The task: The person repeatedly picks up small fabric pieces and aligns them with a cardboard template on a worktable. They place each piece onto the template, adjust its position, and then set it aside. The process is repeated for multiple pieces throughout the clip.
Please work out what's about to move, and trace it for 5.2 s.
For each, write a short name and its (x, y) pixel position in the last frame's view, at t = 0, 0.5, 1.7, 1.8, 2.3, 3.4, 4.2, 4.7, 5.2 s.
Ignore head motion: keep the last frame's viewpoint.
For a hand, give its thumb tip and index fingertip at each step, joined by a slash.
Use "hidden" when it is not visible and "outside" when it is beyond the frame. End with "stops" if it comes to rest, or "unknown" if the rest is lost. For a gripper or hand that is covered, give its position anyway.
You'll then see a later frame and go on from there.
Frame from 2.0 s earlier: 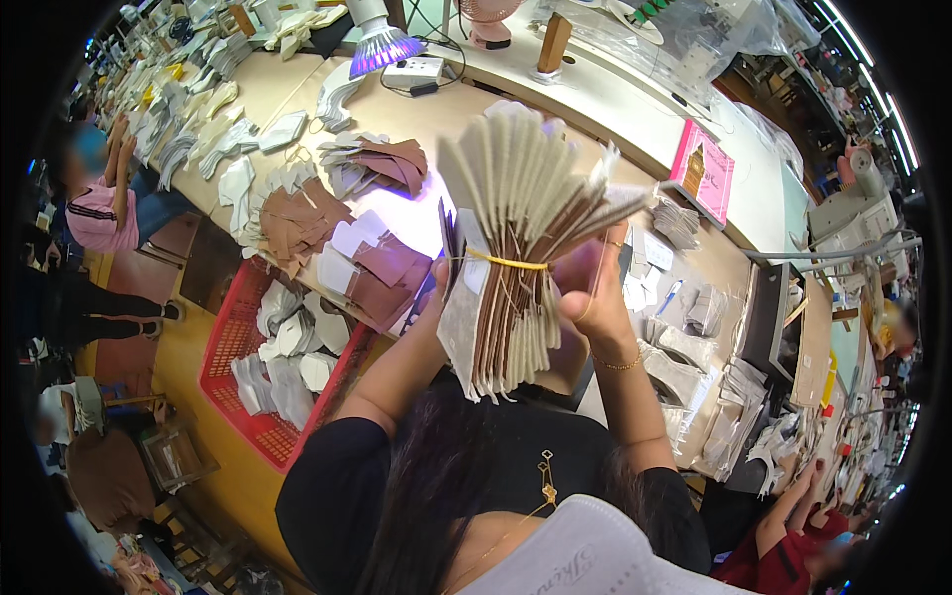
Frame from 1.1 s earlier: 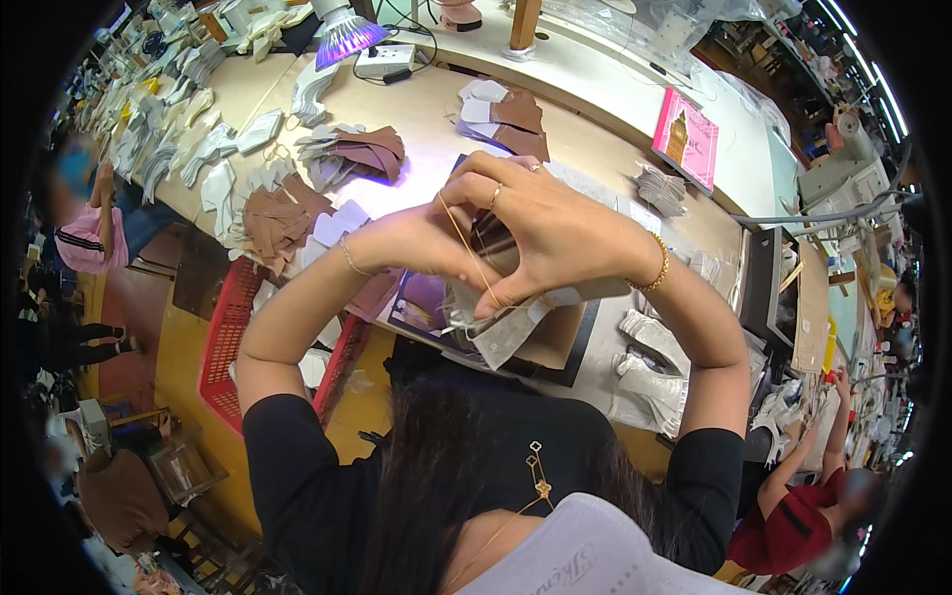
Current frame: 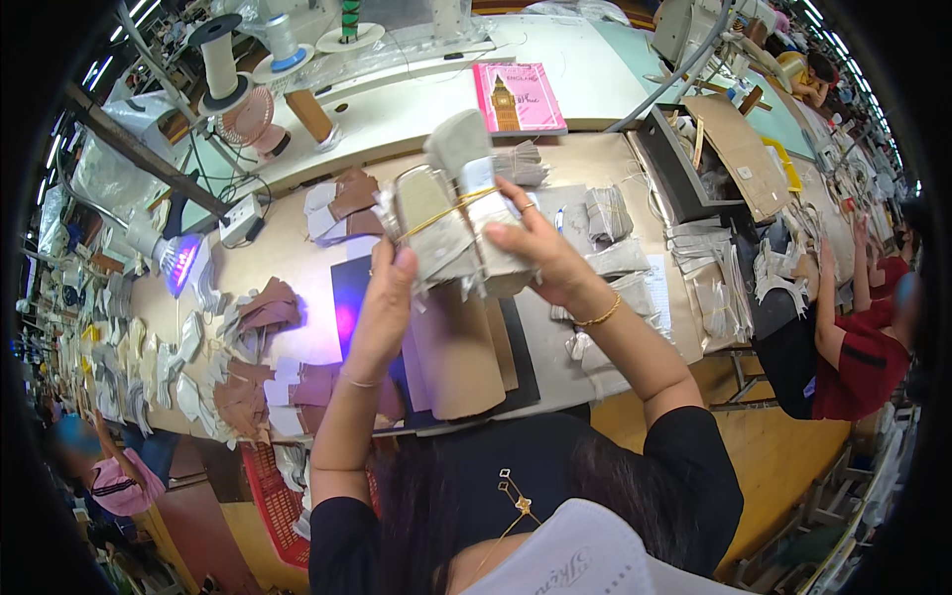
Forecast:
rubber-banded bundle of fabric pieces: (454, 216) (586, 65) (584, 75) stops
curved cardboard template: (464, 351) (464, 351) (455, 344) (455, 331) (430, 181) stops
left hand: (423, 261)/(395, 222) (493, 295)/(473, 246) (401, 357)/(374, 327) (410, 362)/(385, 332) (412, 366)/(377, 340) (418, 444)/(422, 439) (460, 489)/(451, 472) (472, 483)/(459, 466) (437, 481)/(435, 476)
right hand: (493, 226)/(492, 180) (597, 66)/(597, 65) (491, 391)/(496, 323) (497, 374)/(501, 317) (474, 220)/(478, 166) (721, 184)/(714, 153) (509, 452)/(507, 443) (494, 468)/(489, 451) (499, 450)/(503, 429)

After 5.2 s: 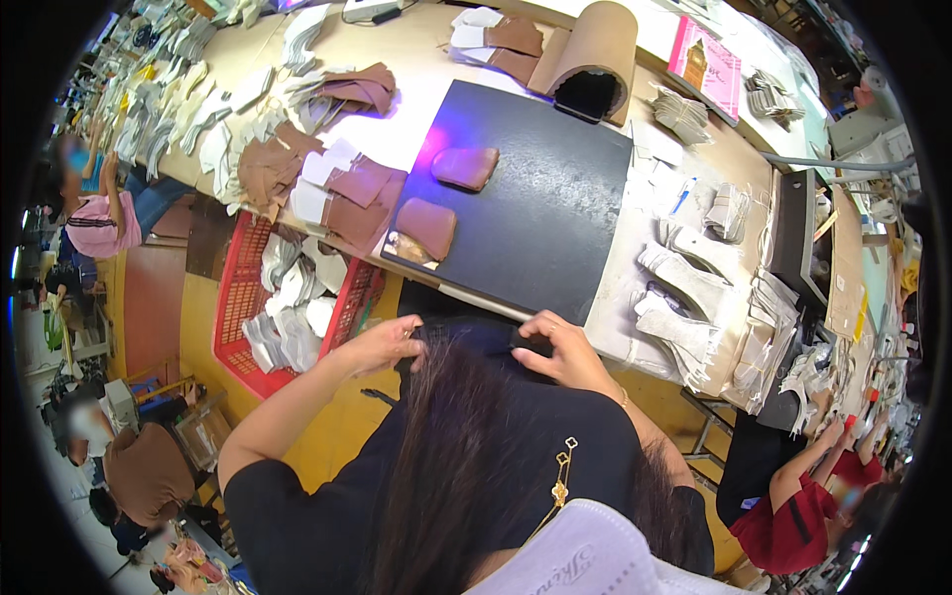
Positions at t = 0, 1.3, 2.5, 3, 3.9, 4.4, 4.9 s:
black mesh waist bag: hidden hidden (462, 202) (584, 290) (580, 235) (577, 230) (580, 221)
left hand: (426, 348)/(427, 342) (374, 461)/(366, 463) (267, 106)/(299, 27) (731, 64)/(715, 86) (561, 85)/(555, 96) (486, 166)/(479, 153) (493, 214)/(487, 203)
right hand: (516, 352)/(530, 334) (586, 451)/(588, 444) (557, 216)/(593, 60) (604, 336)/(618, 249) (624, 262)/(603, 268) (656, 242)/(672, 238) (519, 219)/(522, 204)

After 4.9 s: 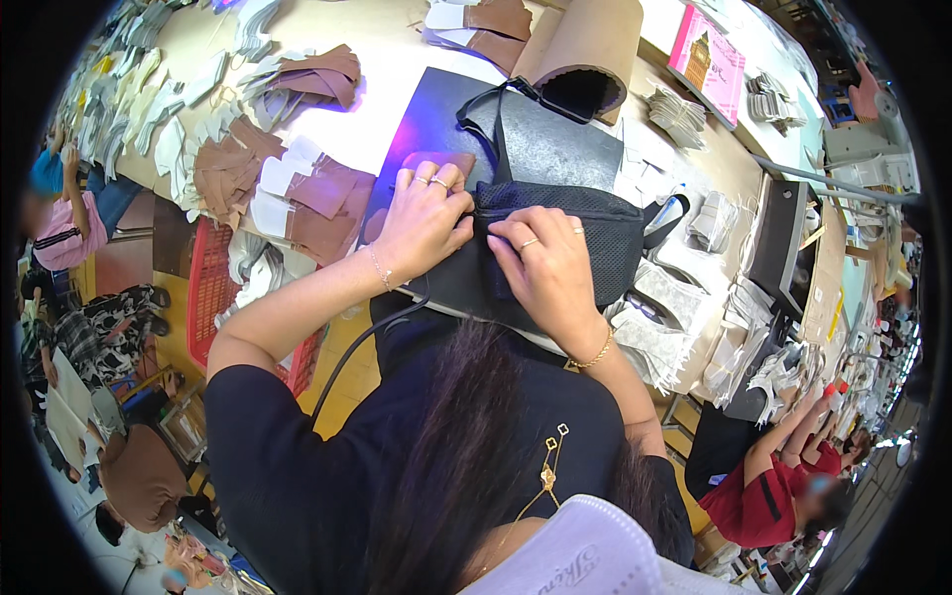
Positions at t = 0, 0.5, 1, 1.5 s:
black mesh waist bag: (562, 241) (556, 241) (564, 238) (540, 243)
left hand: (468, 224)/(463, 212) (451, 233)/(445, 224) (453, 234)/(458, 219) (454, 239)/(445, 230)
right hand: (498, 242)/(502, 227) (469, 227)/(475, 224) (469, 228)/(481, 219) (619, 209)/(626, 207)

